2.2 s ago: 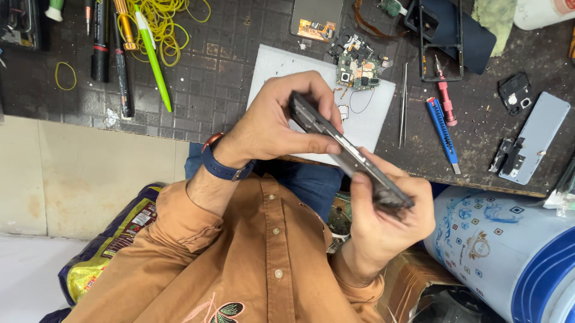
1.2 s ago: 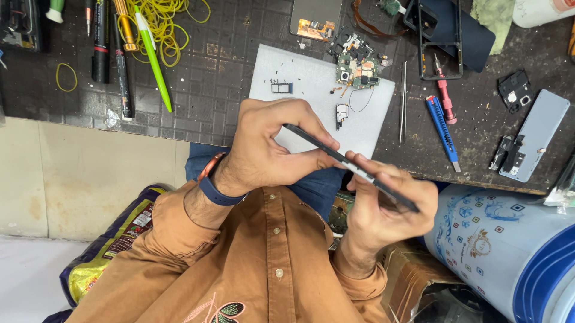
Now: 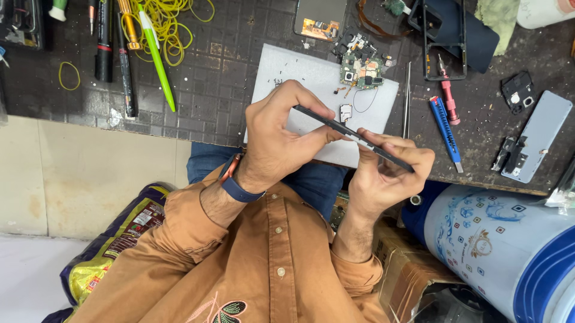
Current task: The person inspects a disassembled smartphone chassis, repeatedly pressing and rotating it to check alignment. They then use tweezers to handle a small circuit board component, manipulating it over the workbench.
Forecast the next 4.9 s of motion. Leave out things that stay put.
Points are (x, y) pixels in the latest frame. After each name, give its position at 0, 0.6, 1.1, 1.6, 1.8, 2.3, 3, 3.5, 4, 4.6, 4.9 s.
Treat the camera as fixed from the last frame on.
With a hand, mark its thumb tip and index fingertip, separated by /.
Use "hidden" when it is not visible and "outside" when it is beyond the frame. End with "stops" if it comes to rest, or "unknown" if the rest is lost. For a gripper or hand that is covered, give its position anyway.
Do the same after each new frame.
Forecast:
black smartphone chassis: (354, 138) (353, 127) (358, 132) (358, 135) (356, 134) (353, 126) (354, 130) (355, 137) (343, 135) (347, 134) (350, 150)
left hand: (342, 129)/(321, 110) (341, 123)/(314, 102) (344, 132)/(325, 109) (354, 144)/(332, 123) (350, 137)/(327, 125) (346, 125)/(322, 118) (348, 133)/(324, 121) (350, 140)/(327, 126) (339, 132)/(315, 123) (339, 134)/(310, 99) (343, 134)/(330, 85)
right hand: (366, 139)/(392, 151) (362, 127)/(391, 143) (365, 132)/(402, 139) (370, 133)/(401, 138) (370, 132)/(402, 140) (364, 124)/(392, 130) (365, 128)/(395, 135) (371, 136)/(402, 145) (361, 132)/(389, 144) (373, 160)/(418, 161) (355, 204)/(406, 193)

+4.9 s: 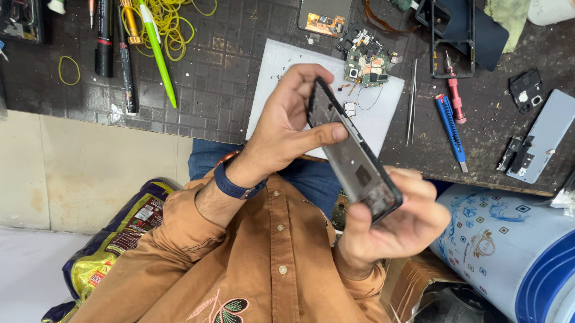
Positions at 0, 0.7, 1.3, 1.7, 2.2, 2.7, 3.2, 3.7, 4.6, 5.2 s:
black smartphone chassis: (350, 151) (352, 166) (352, 164) (353, 166) (352, 164) (350, 164) (348, 154) (354, 160) (360, 159) (366, 146)
left hand: (343, 133)/(330, 82) (345, 141)/(352, 102) (345, 138)/(361, 91) (348, 140)/(364, 87) (348, 140)/(361, 84) (347, 144)/(360, 85) (344, 143)/(353, 75) (353, 139)/(360, 92) (354, 134)/(363, 92) (352, 143)/(321, 109)
right hand: (354, 207)/(407, 197) (331, 226)/(395, 204) (330, 226)/(395, 201) (331, 232)/(397, 204) (331, 237)/(395, 206) (334, 236)/(389, 216) (343, 228)/(390, 218) (347, 231)/(401, 213) (351, 232)/(411, 204) (390, 153)/(431, 167)

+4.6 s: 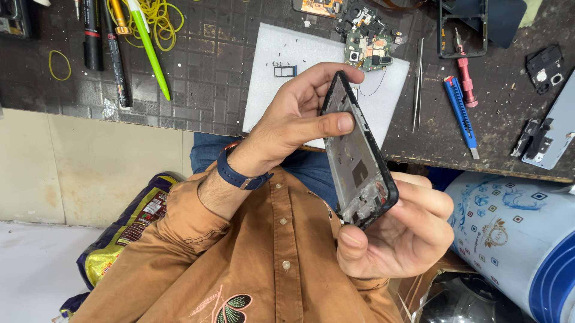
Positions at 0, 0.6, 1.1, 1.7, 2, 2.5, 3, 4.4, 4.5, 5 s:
black smartphone chassis: (356, 151) (363, 136) (355, 135) (335, 113) (338, 135) (342, 146) (341, 145) (306, 135) (312, 146) (334, 148)
left hand: (350, 124)/(361, 78) (349, 134)/(314, 98) (348, 133)/(309, 113) (337, 116)/(289, 97) (336, 153)/(307, 134) (341, 159)/(346, 143) (341, 147)/(334, 136) (300, 49)/(324, 81) (315, 58)/(336, 89) (315, 55)/(328, 82)
right hand: (345, 229)/(410, 200) (389, 144)/(434, 159) (383, 129)/(417, 144) (354, 112)/(391, 117) (360, 131)/(394, 135) (368, 131)/(389, 143) (357, 132)/(379, 139) (276, 233)/(320, 179) (283, 232)/(324, 180) (314, 239)/(358, 196)

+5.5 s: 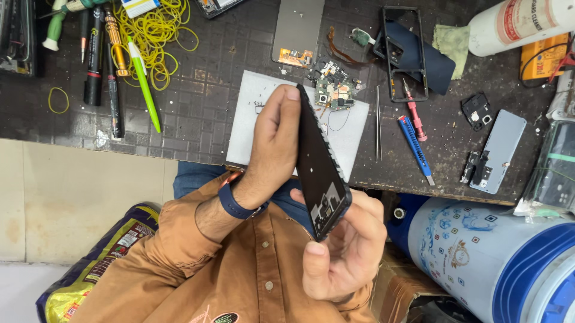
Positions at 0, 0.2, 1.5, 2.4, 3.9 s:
black smartphone chassis: (319, 162) (319, 168) (330, 176) (335, 164) (325, 173)
left hand: (292, 95)/(304, 114) (299, 98)/(310, 119) (318, 100)/(327, 116) (319, 96)/(307, 119) (306, 98)/(298, 125)
right hand: (313, 238)/(343, 196) (311, 243)/(343, 201) (309, 258)/(344, 226) (337, 207)/(369, 204) (319, 232)/(362, 212)

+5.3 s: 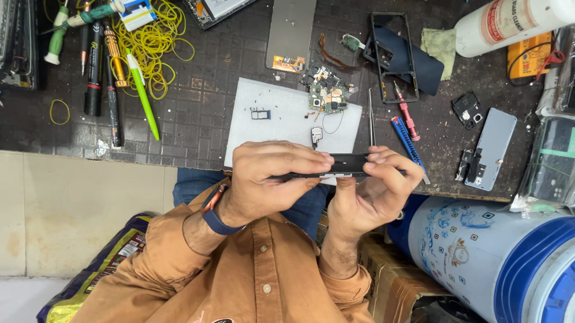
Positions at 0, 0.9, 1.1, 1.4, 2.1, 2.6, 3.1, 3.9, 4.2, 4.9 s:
black smartphone chassis: (332, 167) (289, 180) (274, 182) (268, 191) (289, 189) (293, 200) (298, 200) (303, 190) (310, 180) (347, 190)
left hand: (321, 175)/(325, 164) (233, 179)/(271, 166) (190, 211)/(249, 196) (175, 134)/(229, 173) (205, 124)/(246, 175) (204, 180)/(268, 189) (181, 165)/(267, 186) (216, 148)/(255, 162) (250, 105)/(276, 132) (337, 216)/(339, 197)
right hand: (337, 166)/(369, 167) (326, 161)/(337, 150) (317, 166)/(316, 156) (328, 240)/(296, 184) (368, 220)/(313, 202) (388, 244)/(329, 215) (396, 235)/(323, 203) (388, 230)/(335, 211) (296, 255)/(311, 222) (427, 176)/(394, 197)

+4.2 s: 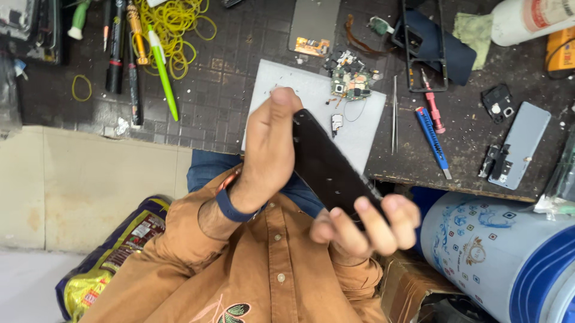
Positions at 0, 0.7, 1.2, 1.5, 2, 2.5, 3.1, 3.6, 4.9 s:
black smartphone chassis: (334, 172) (370, 185) (357, 161) (358, 168) (361, 163) (357, 169) (359, 163) (350, 154) (354, 146)
left hand: (277, 91)/(300, 120) (362, 211)/(363, 191) (336, 169)/(344, 154) (345, 180)/(355, 167) (343, 173)/(354, 161) (342, 177)/(344, 161) (340, 171)/(321, 162) (323, 144)/(307, 147) (324, 122)/(325, 90)
right hand: (317, 247)/(334, 214) (455, 175)/(417, 194) (350, 182)/(398, 157) (359, 189)/(409, 167) (364, 177)/(412, 163) (362, 174)/(413, 176) (375, 177)/(419, 181) (368, 150)/(409, 170) (391, 182)/(406, 154)

